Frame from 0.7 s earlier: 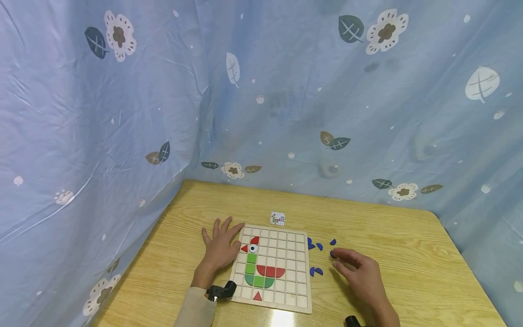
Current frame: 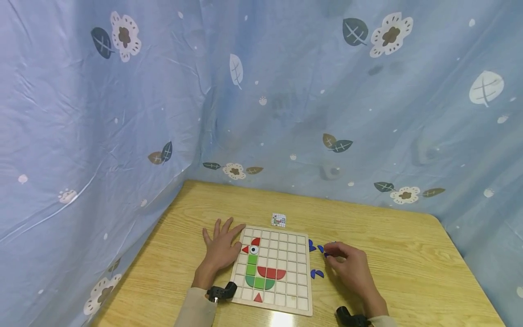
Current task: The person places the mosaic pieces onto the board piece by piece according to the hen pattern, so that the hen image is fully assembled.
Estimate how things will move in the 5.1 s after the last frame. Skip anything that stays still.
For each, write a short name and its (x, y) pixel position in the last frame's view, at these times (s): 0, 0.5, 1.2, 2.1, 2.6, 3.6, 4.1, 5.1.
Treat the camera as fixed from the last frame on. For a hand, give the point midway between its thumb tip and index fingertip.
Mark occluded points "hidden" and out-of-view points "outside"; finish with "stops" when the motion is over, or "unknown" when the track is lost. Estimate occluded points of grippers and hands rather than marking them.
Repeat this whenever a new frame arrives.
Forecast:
blue semicircle mosaic piece: (328, 254) (287, 263) (281, 266) stops
blue semicircle mosaic piece: (320, 273) (320, 273) (320, 273) (320, 273) (326, 272) (332, 276) (331, 277) (292, 258)
right hand: (326, 255) (287, 264) (279, 267) (319, 266) (328, 271) (334, 275) (330, 279) (291, 259)

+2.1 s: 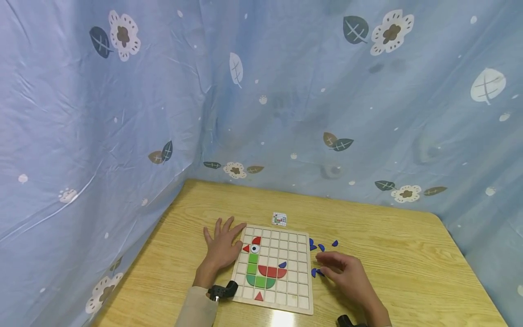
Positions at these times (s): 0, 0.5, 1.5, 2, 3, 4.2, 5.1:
blue semicircle mosaic piece: (320, 272) (327, 270) (332, 274) (332, 276) (293, 257) stops
right hand: (320, 265) (328, 270) (335, 274) (331, 278) (292, 258) (289, 258) (323, 262)

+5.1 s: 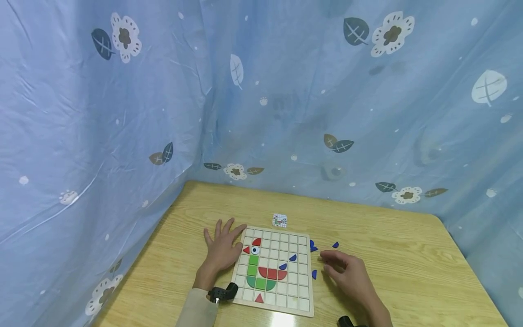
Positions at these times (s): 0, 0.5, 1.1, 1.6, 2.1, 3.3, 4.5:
blue semicircle mosaic piece: (324, 255) (328, 262) (336, 279) (336, 278) (335, 278) (293, 268) (293, 269)
right hand: (324, 264) (327, 263) (338, 277) (336, 280) (334, 279) (290, 273) (314, 282)

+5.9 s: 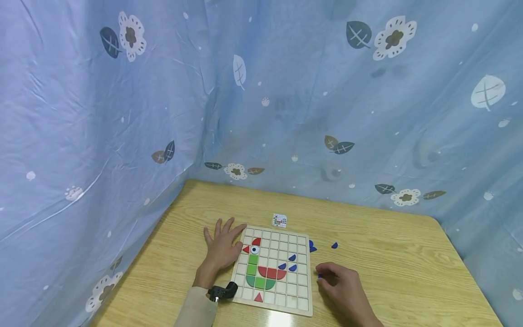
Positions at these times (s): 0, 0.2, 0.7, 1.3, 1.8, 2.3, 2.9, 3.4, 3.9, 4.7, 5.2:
blue semicircle mosaic piece: (320, 277) (319, 276) (311, 273) (292, 279) stops
blue semicircle mosaic piece: (313, 249) (313, 249) (313, 249) (313, 249) (313, 249) (317, 256) (321, 265) (326, 274) (317, 269) (302, 257) (301, 258)
right hand: (319, 277) (318, 276) (310, 275) (289, 283) (289, 283) (312, 258) (318, 269) (329, 277) (316, 271) (300, 256) (301, 257)

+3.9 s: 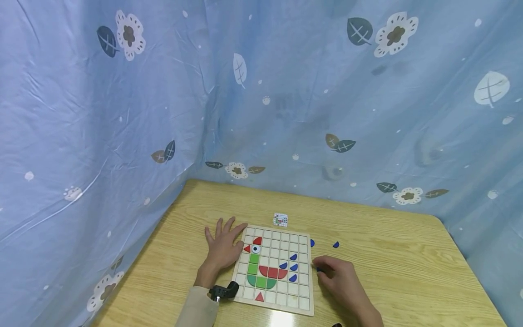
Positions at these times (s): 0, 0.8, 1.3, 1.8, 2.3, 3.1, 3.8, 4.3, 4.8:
blue semicircle mosaic piece: (319, 269) (303, 257) stops
blue semicircle mosaic piece: (336, 244) (336, 244) (336, 244) (336, 244) (337, 246) (343, 265) (338, 268) (308, 266) (304, 267)
right hand: (317, 270) (302, 255) (302, 256) (315, 250) (333, 244) (346, 265) (336, 269) (306, 266) (304, 267)

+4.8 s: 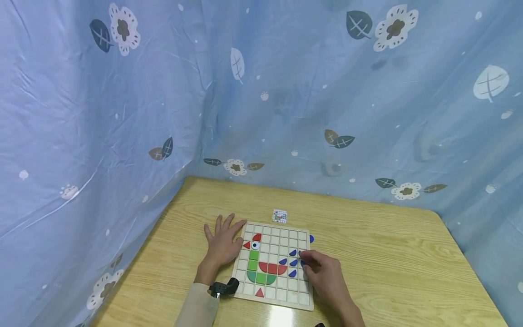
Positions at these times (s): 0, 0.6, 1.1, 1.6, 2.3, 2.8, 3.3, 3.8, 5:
blue semicircle mosaic piece: (311, 239) (311, 239) (311, 239) (312, 242) (324, 257) (327, 265) (327, 265) (315, 268) (303, 276)
right hand: (303, 263) (302, 264) (318, 244) (313, 244) (323, 258) (334, 272) (327, 266) (316, 269) (309, 268)

